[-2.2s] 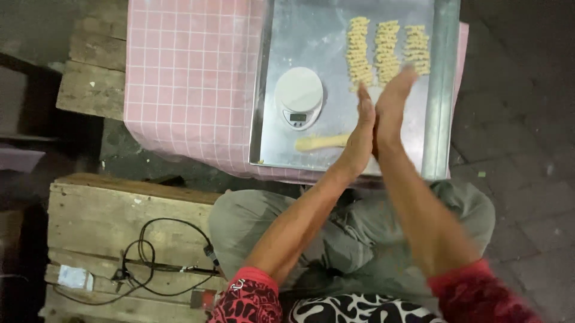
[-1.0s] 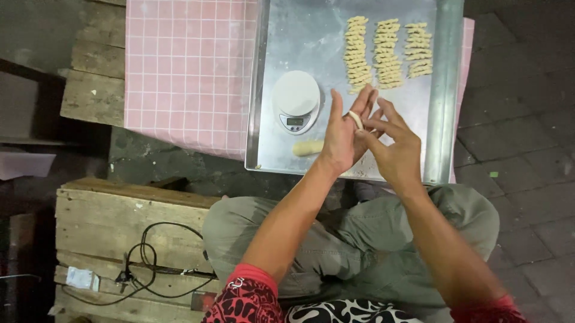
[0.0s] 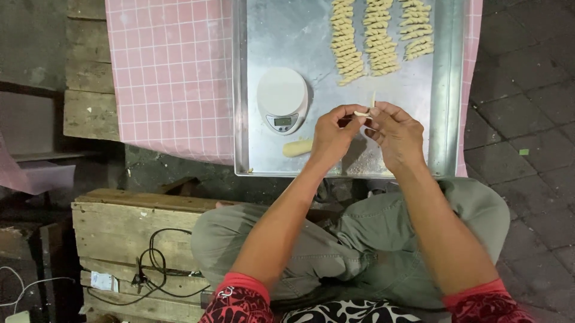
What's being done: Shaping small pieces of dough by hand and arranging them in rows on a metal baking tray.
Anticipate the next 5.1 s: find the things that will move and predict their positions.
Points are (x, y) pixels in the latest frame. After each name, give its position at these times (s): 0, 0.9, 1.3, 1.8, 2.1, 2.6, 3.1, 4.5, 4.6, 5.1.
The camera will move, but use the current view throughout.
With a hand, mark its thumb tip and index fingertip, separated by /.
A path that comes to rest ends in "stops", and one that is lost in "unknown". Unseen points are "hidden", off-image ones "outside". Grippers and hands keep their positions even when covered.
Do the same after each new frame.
thin twisted dough strand: (367, 113) (366, 106) (363, 103) (357, 106) (354, 106) (354, 109) (366, 110) (411, 73) stops
left hand: (363, 118)/(365, 110) (361, 112)/(359, 104) (362, 110)/(358, 102) (354, 109)/(351, 104) (352, 109)/(344, 98) (351, 109)/(345, 100) (355, 106)/(352, 106) (333, 143)/(333, 127) (329, 141)/(330, 129) (332, 138)/(337, 132)
right hand: (374, 110)/(377, 108) (371, 110)/(370, 108) (368, 112)/(369, 109) (360, 114)/(363, 104) (357, 118)/(362, 101) (358, 119)/(357, 105) (370, 113)/(374, 107) (385, 103)/(391, 92) (362, 127)/(364, 116) (340, 138)/(348, 130)

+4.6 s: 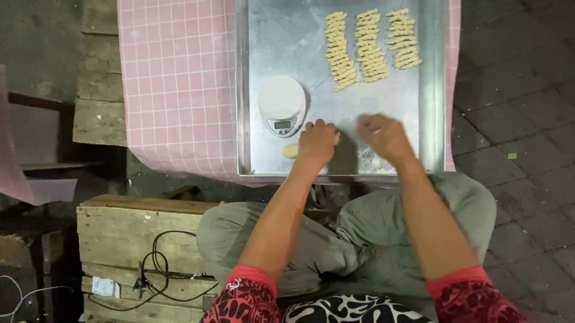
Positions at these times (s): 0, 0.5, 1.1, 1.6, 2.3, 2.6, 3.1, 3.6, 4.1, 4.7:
small dough lump: hidden (345, 147) (355, 182) (356, 212) (272, 190) (283, 182) (268, 136) (275, 140) stops
left hand: (329, 143)/(329, 133) (331, 140)/(336, 134) (349, 161)/(351, 144) (353, 161)/(349, 154) (279, 160)/(278, 151) (285, 157)/(284, 151) (273, 126)/(271, 120) (258, 135)/(252, 125) (217, 244)/(222, 244) (233, 227)/(230, 223)
right hand: (359, 128)/(361, 119) (339, 140)/(347, 133) (358, 151)/(364, 147) (366, 176)/(365, 168) (550, 259)/(552, 252) (454, 275)/(453, 275) (447, 279)/(452, 266) (534, 202)/(524, 211) (331, 121)/(337, 124) (329, 125)/(336, 131)

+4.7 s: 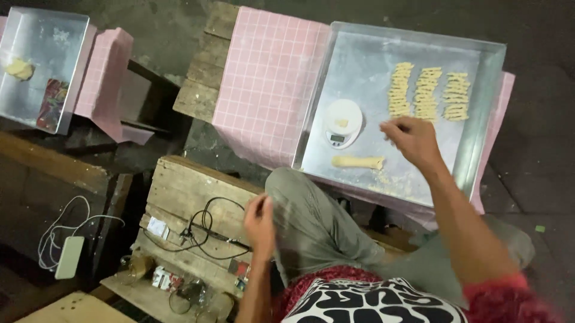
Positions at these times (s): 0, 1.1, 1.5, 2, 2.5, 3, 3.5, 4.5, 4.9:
small dough lump: (341, 123) (395, 205) (398, 207) (405, 193) (399, 182) (410, 178) (409, 178) (396, 181) (399, 179)
left hand: (270, 199)/(266, 195) (377, 206)/(380, 199) (377, 200)/(377, 198) (387, 191)/(385, 187) (381, 180)/(376, 175) (392, 178)/(391, 169) (386, 176)/(387, 177) (382, 179)/(386, 171) (381, 174)/(384, 170)
right hand: (382, 129)/(386, 137) (389, 210)/(387, 201) (387, 207)/(389, 195) (392, 193)/(393, 188) (385, 190)/(389, 178) (396, 179)/(397, 175) (401, 183)/(401, 173) (387, 185)/(390, 179) (392, 179)/(397, 174)

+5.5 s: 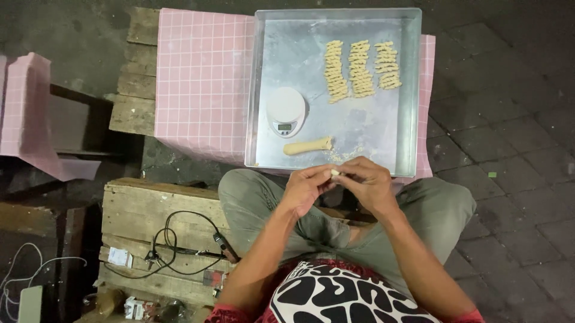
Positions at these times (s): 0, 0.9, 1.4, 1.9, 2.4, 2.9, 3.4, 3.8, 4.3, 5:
small dough lump: (335, 173) (338, 165) (341, 159) (358, 148) (360, 148) (362, 148) (355, 151) stops
left hand: (330, 171)/(331, 166) (333, 164)/(334, 161) (327, 160)/(330, 160) (300, 165)/(304, 154) (300, 164)/(303, 156) (318, 177)/(320, 173) (319, 174)/(320, 181) stops
right hand: (336, 178)/(337, 168) (339, 171)/(340, 159) (342, 161)/(340, 152) (355, 148)/(356, 141) (355, 147)/(355, 143) stops

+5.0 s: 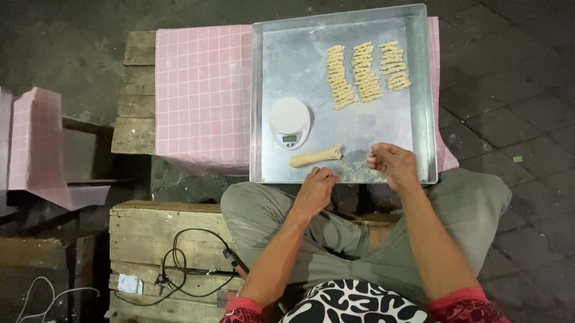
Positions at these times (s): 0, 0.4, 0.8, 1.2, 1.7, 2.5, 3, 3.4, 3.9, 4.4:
left hand: (336, 179)/(335, 186) (335, 176)/(330, 188) (334, 176)/(331, 185) (333, 175)/(329, 184) (332, 174)/(325, 177) (334, 178)/(331, 185) stops

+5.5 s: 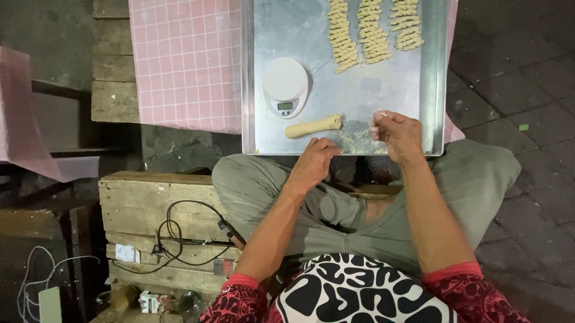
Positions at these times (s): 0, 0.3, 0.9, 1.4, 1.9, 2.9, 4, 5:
small dough lump: (380, 116) (377, 115) (375, 116) (377, 119) (352, 124) (351, 126) (367, 115) (361, 124)
left hand: (334, 152)/(337, 157) (337, 149)/(333, 157) (337, 152)/(337, 155) (340, 154)/(336, 158) (353, 143)/(358, 127) (347, 132)/(351, 119) (343, 125)/(349, 119) (343, 120)/(348, 112)
right hand: (378, 113)/(378, 112) (376, 114)/(377, 108) (377, 114)/(379, 110) (376, 115)/(377, 113) (347, 136)/(348, 116) (351, 127)/(351, 127) (370, 114)/(369, 108) (358, 124)/(361, 109)

